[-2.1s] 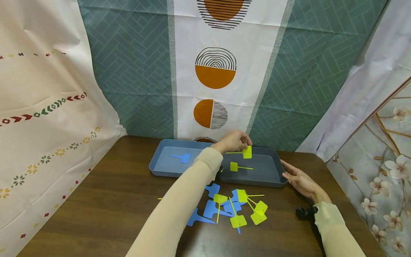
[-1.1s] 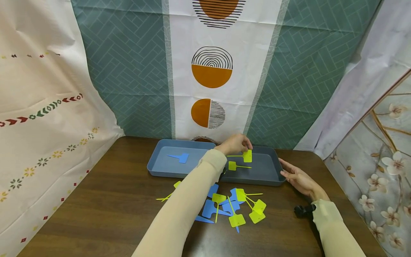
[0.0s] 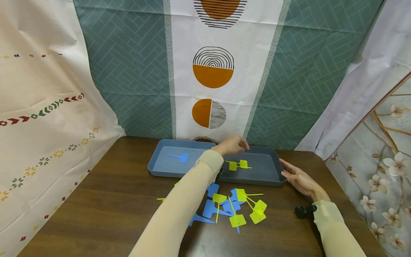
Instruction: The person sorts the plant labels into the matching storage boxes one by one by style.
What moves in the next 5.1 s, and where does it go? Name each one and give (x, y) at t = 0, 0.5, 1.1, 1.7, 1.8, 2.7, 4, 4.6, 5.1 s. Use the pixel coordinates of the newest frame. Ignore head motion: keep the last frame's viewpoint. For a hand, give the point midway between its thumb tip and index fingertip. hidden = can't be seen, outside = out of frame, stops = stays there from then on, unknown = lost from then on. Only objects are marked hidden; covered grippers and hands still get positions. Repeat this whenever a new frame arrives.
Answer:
blue T-shaped plant label: (196, 218) (196, 218) (196, 218) (196, 218) (196, 218) (193, 213) (191, 201) (193, 182) (189, 165)
left hand: (245, 151) (240, 152) (221, 169) (207, 189) (205, 192) (192, 217) (192, 197) (193, 178) (188, 159)

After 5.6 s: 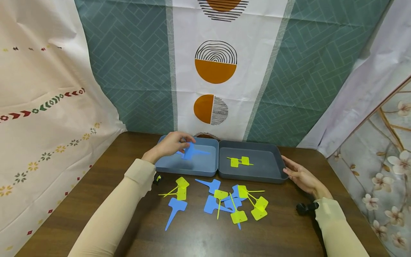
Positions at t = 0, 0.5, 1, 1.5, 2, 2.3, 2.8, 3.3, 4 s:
blue T-shaped plant label: (193, 151) (194, 145) (196, 143) (196, 158) stops
left hand: (190, 144) (192, 137) (193, 135) (192, 136) (192, 135) (191, 134) (191, 146) (187, 158) (186, 171)

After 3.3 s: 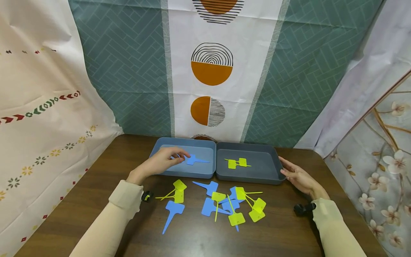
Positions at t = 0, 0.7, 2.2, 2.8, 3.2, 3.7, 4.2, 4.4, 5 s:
yellow-green plant label: (179, 186) (179, 186) (181, 187) (183, 189) (185, 188) (186, 185) (191, 183) (193, 182) (205, 173)
left hand: (184, 160) (183, 173) (183, 191) (184, 195) (187, 186) (190, 181) (195, 179) (196, 179) (209, 169)

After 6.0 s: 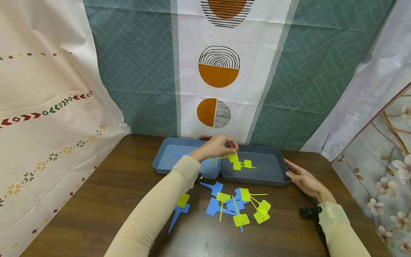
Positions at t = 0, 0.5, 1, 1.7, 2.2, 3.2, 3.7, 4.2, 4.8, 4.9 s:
yellow-green plant label: (232, 156) (244, 155) (250, 158) (250, 166) stops
left hand: (235, 152) (247, 151) (255, 154) (250, 152) (246, 150) (213, 167) (197, 186) (187, 203) stops

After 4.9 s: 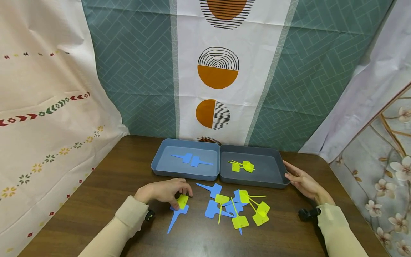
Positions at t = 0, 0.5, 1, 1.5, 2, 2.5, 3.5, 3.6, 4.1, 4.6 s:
yellow-green plant label: (182, 201) (183, 200) (183, 198) (183, 196) (187, 192) (198, 179) (234, 157) (236, 157) (243, 156) (250, 158)
left hand: (183, 204) (184, 202) (184, 200) (186, 196) (189, 191) (200, 178) (236, 155) (239, 155) (246, 153) (253, 154)

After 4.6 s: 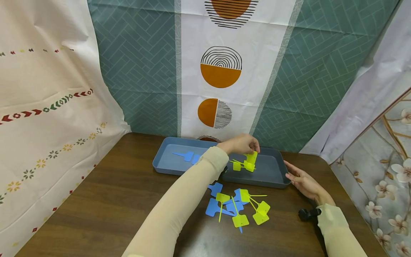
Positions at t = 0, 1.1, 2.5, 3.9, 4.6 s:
yellow-green plant label: (251, 157) (241, 170) stops
blue T-shaped plant label: (183, 205) (183, 205) (183, 205) (181, 201) (188, 196)
left hand: (254, 153) (244, 156) (190, 195) (183, 204) (187, 194)

